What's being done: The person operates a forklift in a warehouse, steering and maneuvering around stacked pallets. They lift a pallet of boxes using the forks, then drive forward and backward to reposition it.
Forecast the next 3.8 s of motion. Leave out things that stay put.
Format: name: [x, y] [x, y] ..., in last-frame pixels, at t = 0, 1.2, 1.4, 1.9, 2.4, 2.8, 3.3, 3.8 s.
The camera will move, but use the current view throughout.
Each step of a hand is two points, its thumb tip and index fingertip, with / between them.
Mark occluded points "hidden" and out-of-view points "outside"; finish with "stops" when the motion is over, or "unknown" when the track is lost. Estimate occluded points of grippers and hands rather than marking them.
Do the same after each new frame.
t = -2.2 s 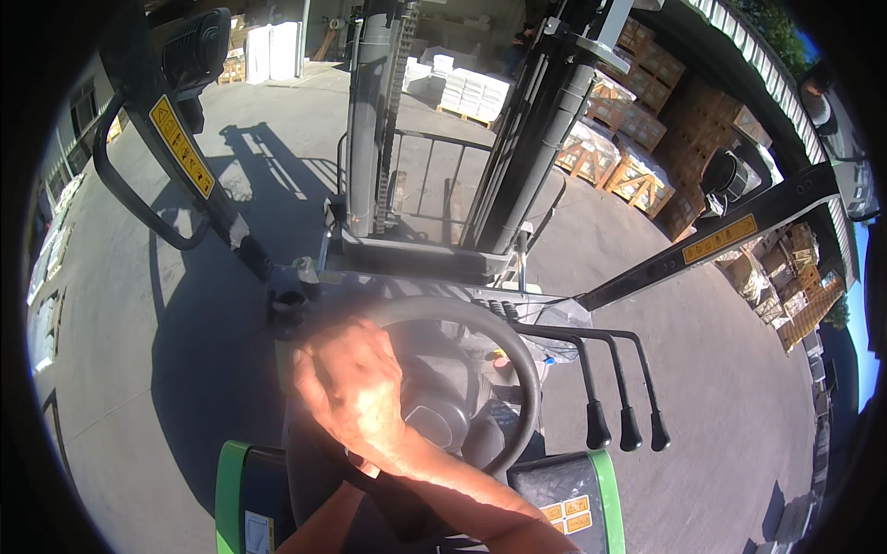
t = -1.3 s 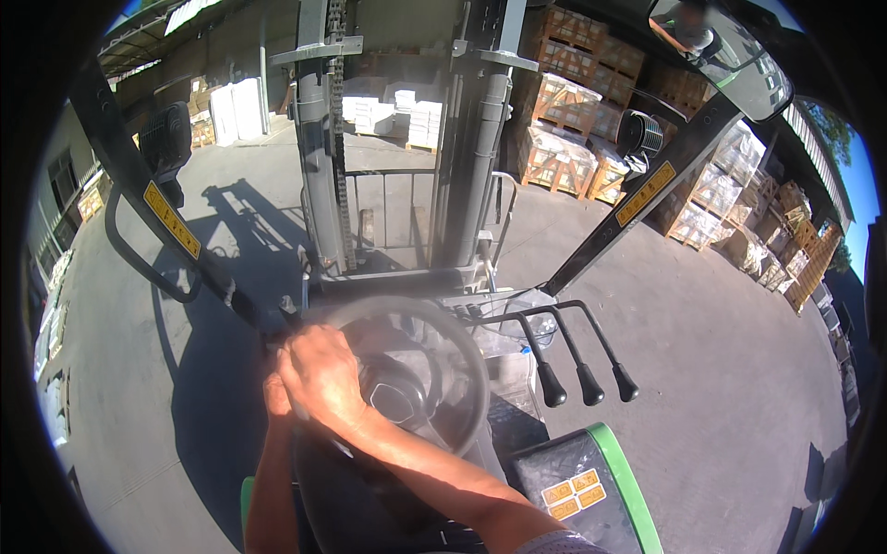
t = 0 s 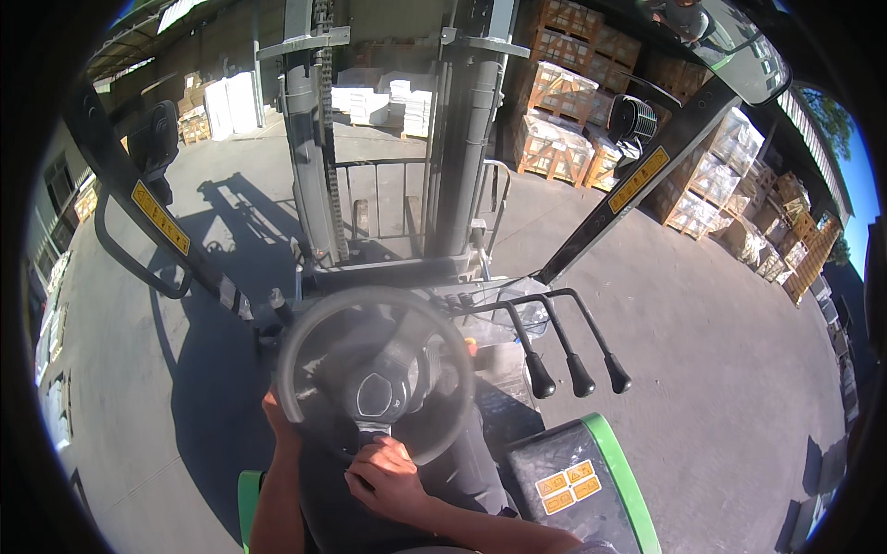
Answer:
black steering wheel: [374, 381] [234, 391] [245, 391] [247, 405] [243, 406] [252, 400] [258, 395] [246, 383]
left hand: [288, 383]/[290, 383] [208, 368]/[215, 371] [200, 365]/[215, 380] [208, 376]/[215, 390] [209, 379]/[217, 389] [202, 369]/[215, 388] [206, 366]/[217, 383] [211, 359]/[220, 375]
right hand: [347, 474]/[351, 469] [277, 354]/[283, 353] [286, 437]/[290, 437] [261, 472]/[264, 473] [258, 476]/[262, 475] [273, 462]/[270, 460] [278, 455]/[278, 453] [192, 431]/[189, 421]

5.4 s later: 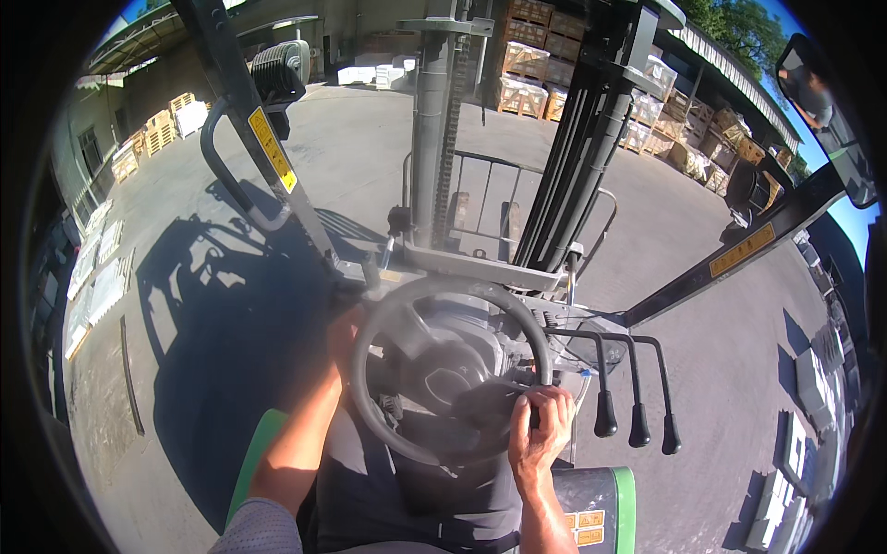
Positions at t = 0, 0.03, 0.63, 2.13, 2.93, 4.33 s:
black steering wheel: [449, 378] [451, 377] [467, 393] [453, 377] [460, 375] [463, 363]
left hand: [364, 305]/[363, 329] [365, 305]/[364, 328] [385, 332]/[380, 331] [364, 308]/[362, 332] [366, 301]/[372, 316] [369, 297]/[374, 318]
right hand: [520, 387]/[524, 386] [518, 407]/[521, 407] [364, 337]/[375, 337] [415, 455]/[422, 452] [457, 276]/[466, 283] [355, 408]/[366, 403]

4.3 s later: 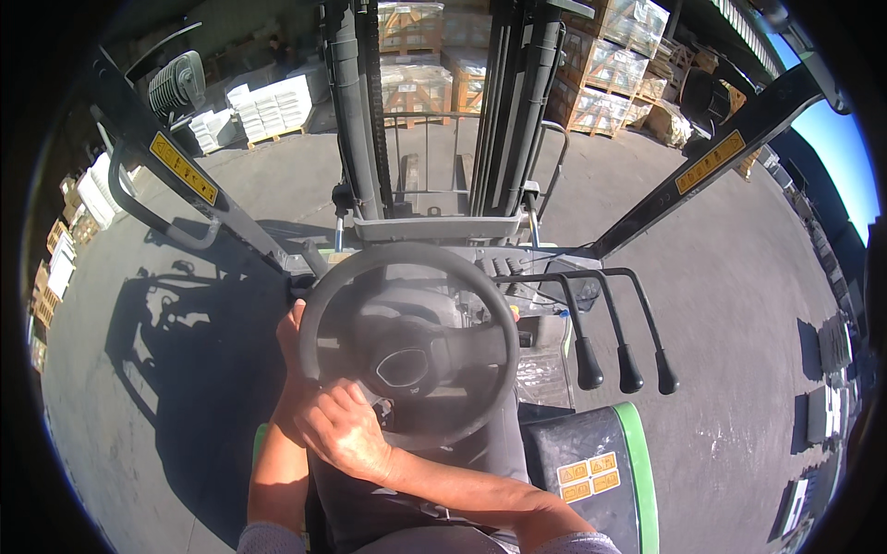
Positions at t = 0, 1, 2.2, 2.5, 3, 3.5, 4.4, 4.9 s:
black steering wheel: [406, 352] [411, 359] [425, 344] [409, 360] [413, 363] stops
left hand: [302, 301]/[314, 320] [302, 309]/[311, 328] [338, 298]/[325, 293] [327, 319]/[320, 313] [300, 318]/[306, 344] [300, 315]/[309, 330] stops
right hand: [305, 422]/[313, 416] [437, 442]/[445, 439] [291, 275]/[306, 275] [283, 310]/[295, 309] [277, 390]/[282, 385] [313, 441]/[315, 438] [288, 422]/[289, 419] [291, 419]/[292, 413]

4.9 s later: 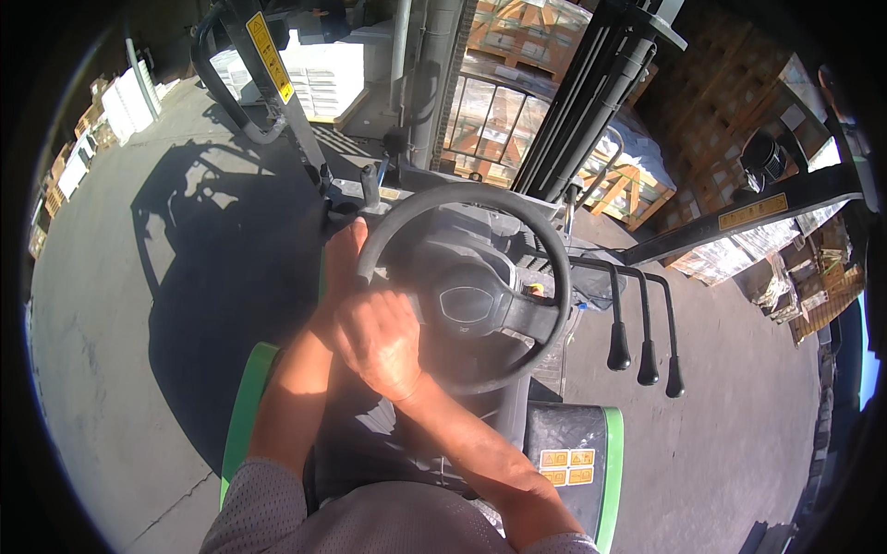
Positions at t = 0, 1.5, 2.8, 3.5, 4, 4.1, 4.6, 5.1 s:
black hydraulic control lever: [647, 346] [647, 346] [642, 333] [629, 361] stops
left hand: [359, 217]/[361, 241] [361, 229]/[361, 252] [364, 241]/[365, 246] [366, 231]/[365, 256] stops
right hand: [343, 316]/[351, 309] [513, 212]/[524, 211] [641, 330]/[643, 330] [623, 370]/[628, 363] stops

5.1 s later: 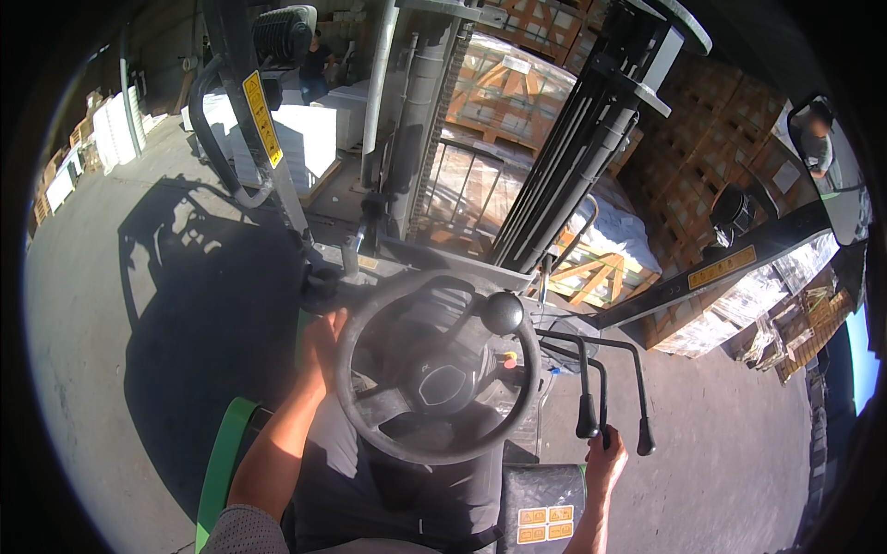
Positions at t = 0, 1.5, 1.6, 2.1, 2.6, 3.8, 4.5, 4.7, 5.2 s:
black hydraulic control lever: [604, 425] [596, 437] [599, 433] [600, 430] [600, 431] [600, 431] [600, 430] [605, 430] [631, 387]
right hand: [598, 433]/[599, 427] [590, 442]/[592, 438] [593, 442]/[595, 436] [594, 440]/[595, 434] [594, 440]/[596, 434] [593, 440]/[596, 435] [593, 441]/[597, 436] [602, 435]/[606, 428] [633, 389]/[633, 386]

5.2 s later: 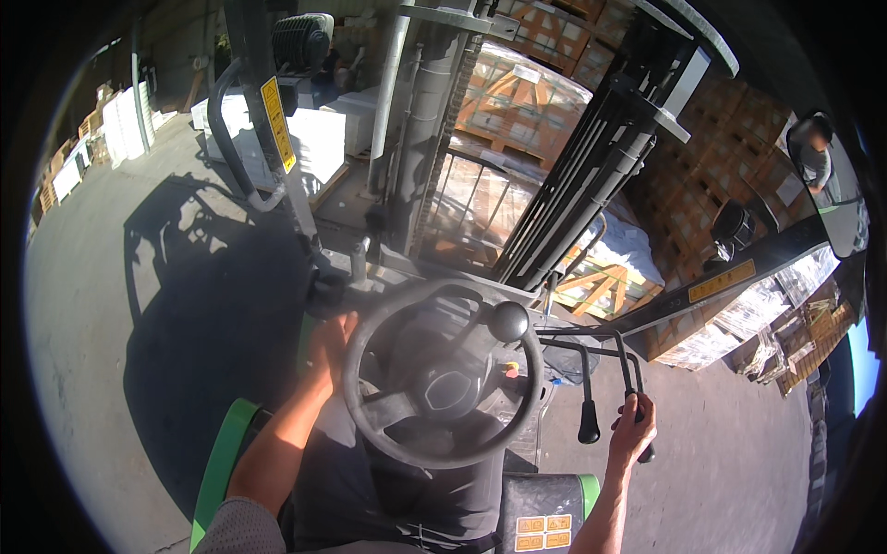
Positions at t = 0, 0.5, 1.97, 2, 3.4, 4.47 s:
black hydraulic control lever: [631, 395] [640, 368] [619, 413] [619, 414] [603, 432] [596, 442]
right hand: [633, 397]/[633, 394] [643, 367]/[640, 369] [620, 418]/[622, 417] [620, 418]/[622, 417] [592, 444]/[595, 441] [587, 450]/[589, 449]

